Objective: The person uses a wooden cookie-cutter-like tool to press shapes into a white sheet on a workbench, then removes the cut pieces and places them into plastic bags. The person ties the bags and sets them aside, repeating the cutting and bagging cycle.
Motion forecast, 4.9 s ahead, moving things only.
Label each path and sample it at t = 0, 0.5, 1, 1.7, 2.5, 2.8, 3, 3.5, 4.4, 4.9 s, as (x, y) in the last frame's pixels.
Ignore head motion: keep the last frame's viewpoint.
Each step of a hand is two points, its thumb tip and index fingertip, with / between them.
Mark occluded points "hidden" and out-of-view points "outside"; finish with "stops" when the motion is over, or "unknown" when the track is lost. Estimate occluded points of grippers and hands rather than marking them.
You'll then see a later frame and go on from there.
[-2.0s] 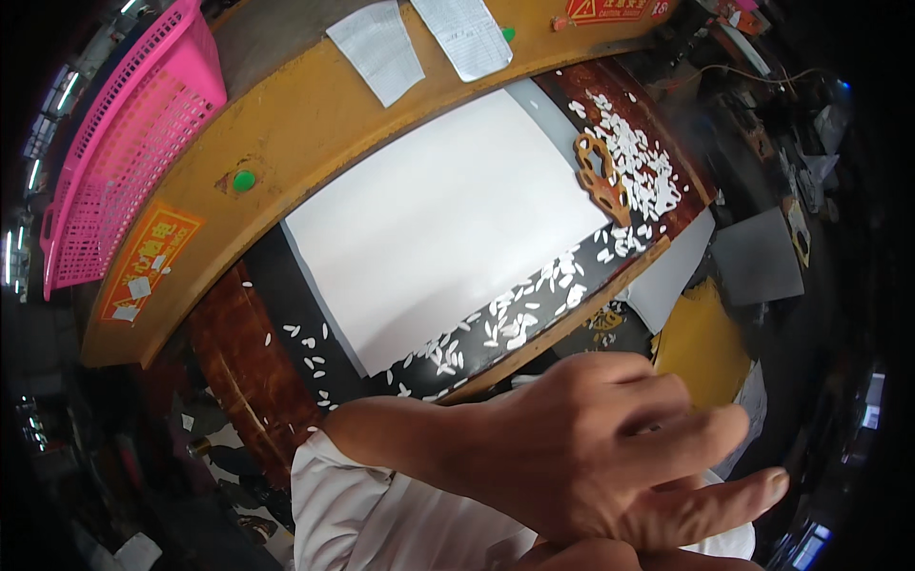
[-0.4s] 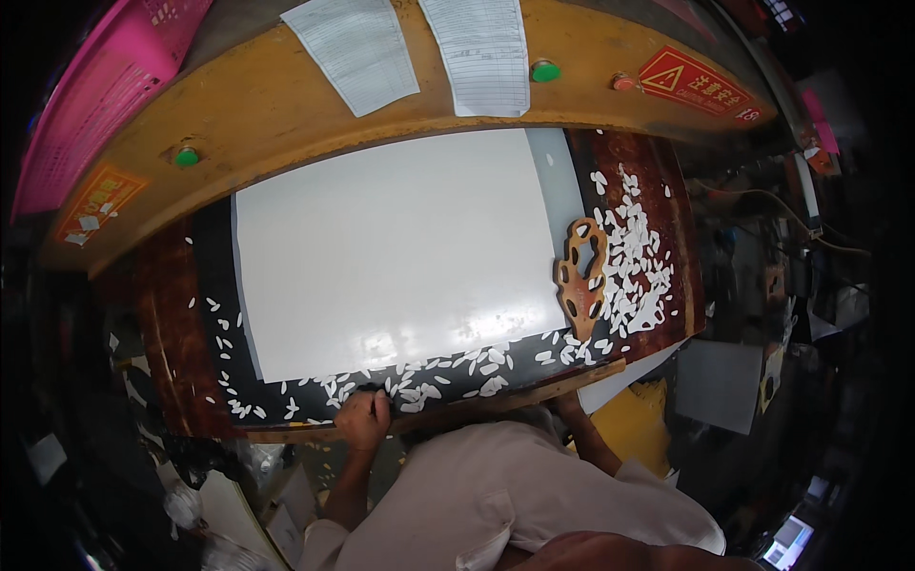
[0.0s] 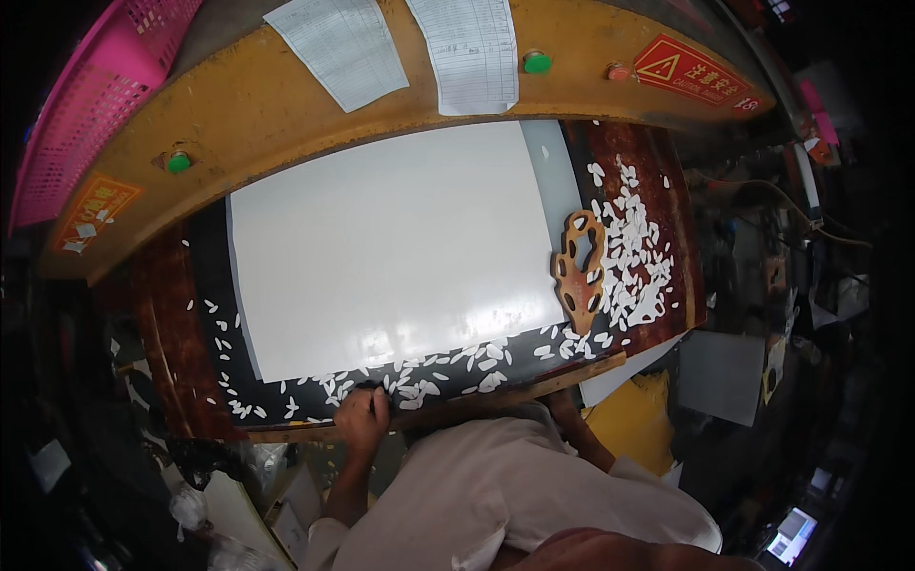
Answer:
bunch of small white scraps: (429, 375) (429, 375) (429, 375) (429, 375) (429, 375) (429, 375) (429, 375) (429, 375) (429, 375) (334, 376)
left hand: (379, 391)/(375, 402) (380, 392)/(375, 403) (380, 391)/(376, 402) (382, 392)/(377, 402) (382, 391)/(375, 401) (380, 391)/(375, 400) (380, 391)/(376, 400) (381, 388)/(377, 394) (306, 375)/(271, 366) (312, 375)/(276, 362)
right hand: (542, 391)/(539, 388) (530, 393)/(529, 389) (528, 399)/(527, 394) (525, 396)/(524, 392) (526, 396)/(524, 392) (521, 394)/(520, 390) (521, 391)/(520, 387) (530, 395)/(530, 390) (522, 364)/(541, 344) (346, 389)/(356, 358)

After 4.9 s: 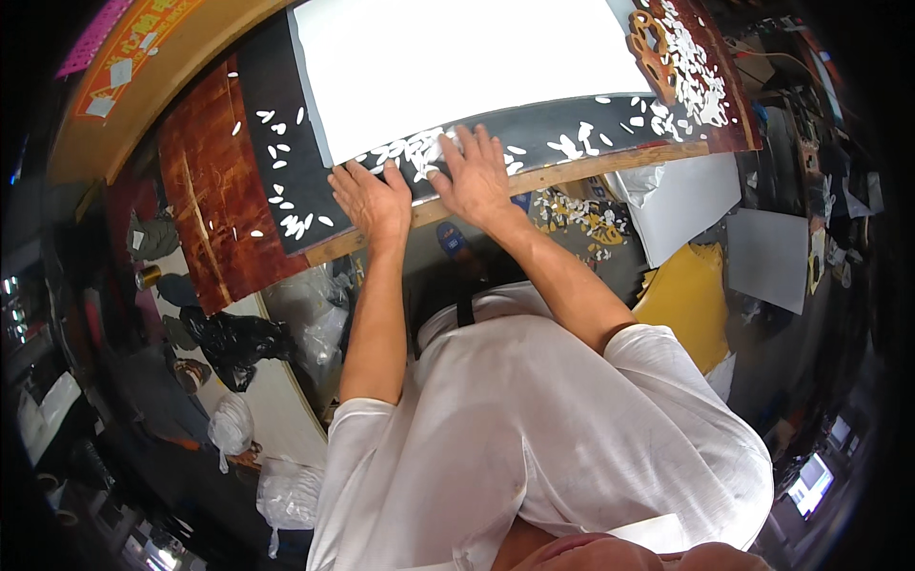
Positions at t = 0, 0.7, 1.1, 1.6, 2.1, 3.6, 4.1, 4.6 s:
wooden cutting die: (652, 54) (652, 54) (645, 44) (713, 66) (670, 75) (419, 101) stops
large white sheet: (465, 57) (465, 53) (464, 51) (502, 50) (485, 56) (556, 215) stops
sliding wooden press table with black mat: (457, 100) (457, 100) (457, 100) (457, 100) (457, 100) (442, 111) (469, 131) (466, 144)
bunch of small white scraps: (422, 151) (499, 153) stops
left hand: (391, 164)/(345, 160) (461, 138)/(431, 93) (496, 118)/(494, 80) (539, 111)/(546, 79) (544, 128)/(542, 95) (363, 212)/(366, 208) (360, 197)/(357, 211) (359, 190)/(353, 202)
right hand: (434, 173)/(445, 136) (601, 131)/(605, 111) (627, 71)/(647, 50) (717, 77)/(718, 70) (682, 65)/(673, 56) (498, 59)/(497, 52) (592, 104)/(593, 91) (569, 144)/(573, 139)

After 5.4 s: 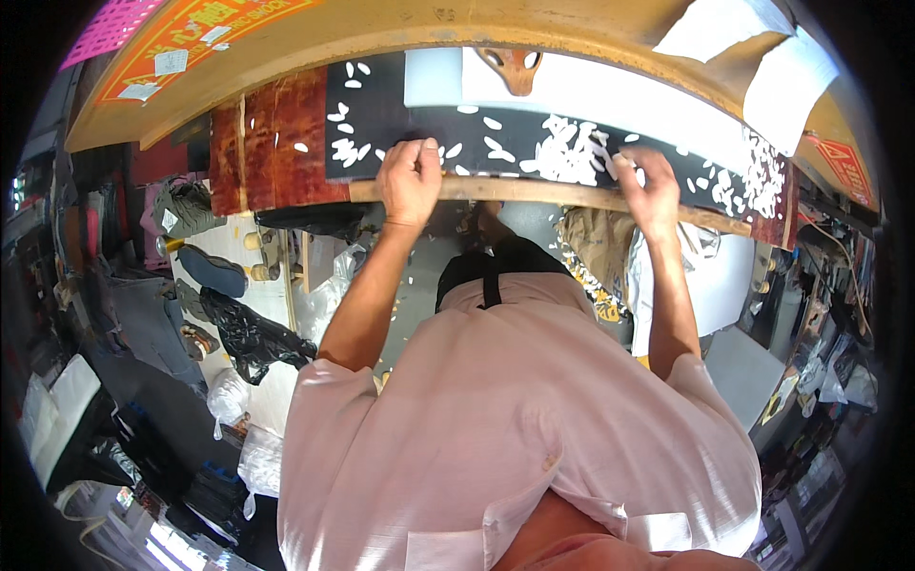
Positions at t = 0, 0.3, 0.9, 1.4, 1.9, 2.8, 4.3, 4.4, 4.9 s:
wooden cutting die: (510, 66) (497, 78) (564, 149) (574, 138) (566, 140) hidden (560, 232) (556, 246) (588, 268)
sliding wooden press table with black mat: (508, 131) (520, 182) (520, 182) (520, 182) (520, 182) (562, 259) (535, 328) stops
white perforated cut piece: hidden hidden (521, 171) (385, 258) (356, 252) (371, 267) (521, 409) (520, 409) (498, 359)
left hand: (432, 143)/(430, 149) (498, 199)/(497, 177) (568, 272)/(554, 228) (374, 303)/(385, 303) (343, 299)/(347, 299) (393, 291)/(377, 287) (529, 423)/(544, 407) (526, 425)/(543, 408) (508, 372)/(520, 360)
right hand: (620, 159)/(625, 151) (476, 139)/(485, 93) (556, 203)/(559, 160) (582, 193)/(580, 154) (561, 218)/(567, 189) (717, 323)/(736, 308) (538, 364)/(542, 351) (539, 377)/(542, 366) (581, 394)/(589, 360)

